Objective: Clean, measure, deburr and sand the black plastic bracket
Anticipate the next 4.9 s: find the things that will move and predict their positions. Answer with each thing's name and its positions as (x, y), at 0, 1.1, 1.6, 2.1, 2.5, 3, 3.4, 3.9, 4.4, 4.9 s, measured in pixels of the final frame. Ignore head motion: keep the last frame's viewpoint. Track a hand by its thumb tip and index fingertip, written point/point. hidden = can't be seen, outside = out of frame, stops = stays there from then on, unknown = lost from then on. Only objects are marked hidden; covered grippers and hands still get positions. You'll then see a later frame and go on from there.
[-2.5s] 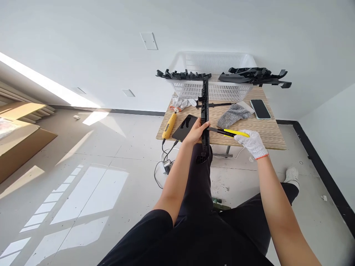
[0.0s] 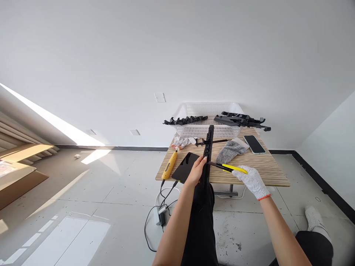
long black plastic bracket: (207, 160) (207, 159) (207, 159) (204, 164) (201, 169) (205, 174) stops
right hand: (232, 170)/(233, 171) (232, 170)/(235, 172) (232, 170)/(237, 172) (232, 172)/(239, 174) (234, 172)/(239, 174) unknown

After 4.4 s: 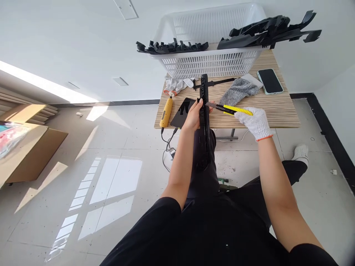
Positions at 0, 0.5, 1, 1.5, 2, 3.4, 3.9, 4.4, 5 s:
long black plastic bracket: (205, 120) (204, 119) (205, 120) (205, 119) (204, 118) (204, 119) (202, 119) (204, 124) (206, 130)
right hand: (231, 116)/(237, 118) (230, 116)/(238, 120) (232, 116)/(239, 120) (232, 118)/(239, 120) (231, 116)/(241, 120) (232, 117)/(237, 120) (237, 113)/(243, 116) (236, 113)/(243, 118) (237, 113)/(246, 118)

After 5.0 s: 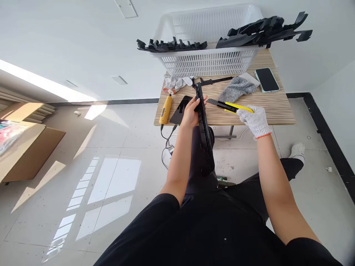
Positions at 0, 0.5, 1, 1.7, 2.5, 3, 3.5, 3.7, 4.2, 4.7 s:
long black plastic bracket: (205, 127) (207, 131) (204, 133) (211, 128) (212, 129) stops
yellow utility knife: (231, 106) (231, 107) (229, 109) (227, 112) (232, 105) (232, 105) (232, 104) (233, 101) (235, 96) (232, 98)
left hand: (200, 98)/(203, 94) (204, 97)/(207, 96) (193, 93)/(200, 91) (200, 95)/(204, 92) (202, 95)/(202, 100) (204, 96)/(202, 102) (206, 97)/(202, 102) stops

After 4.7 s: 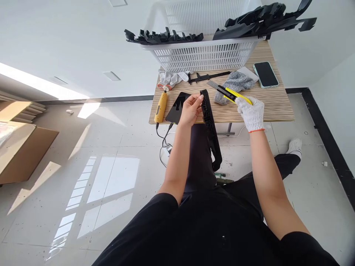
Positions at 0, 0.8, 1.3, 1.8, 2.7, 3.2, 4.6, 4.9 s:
yellow utility knife: (231, 94) (228, 99) (232, 98) (233, 102) (234, 107) (232, 110) (232, 110) (236, 103)

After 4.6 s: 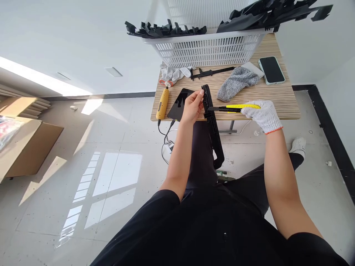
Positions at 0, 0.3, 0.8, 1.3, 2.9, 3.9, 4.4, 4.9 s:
yellow utility knife: (234, 108) (239, 101) (239, 101) (240, 100) (236, 106) hidden hidden hidden

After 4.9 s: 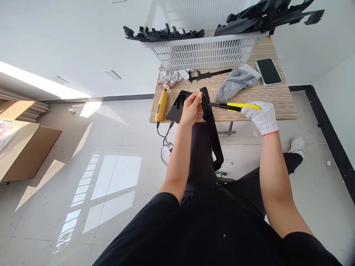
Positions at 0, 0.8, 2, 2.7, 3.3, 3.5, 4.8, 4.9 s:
long black plastic bracket: (212, 127) (213, 129) (212, 128) (210, 125) (210, 126) (209, 125) (214, 131) (216, 134)
yellow utility knife: hidden (235, 104) (235, 108) (232, 110) (233, 108) (234, 107) (232, 104) (232, 104)
left hand: (202, 93)/(202, 96) (215, 115)/(214, 97) (203, 94)/(209, 96) (200, 90)/(204, 96) (199, 90)/(204, 95) (197, 90)/(203, 94) (208, 95)/(210, 103) (213, 100)/(207, 109)

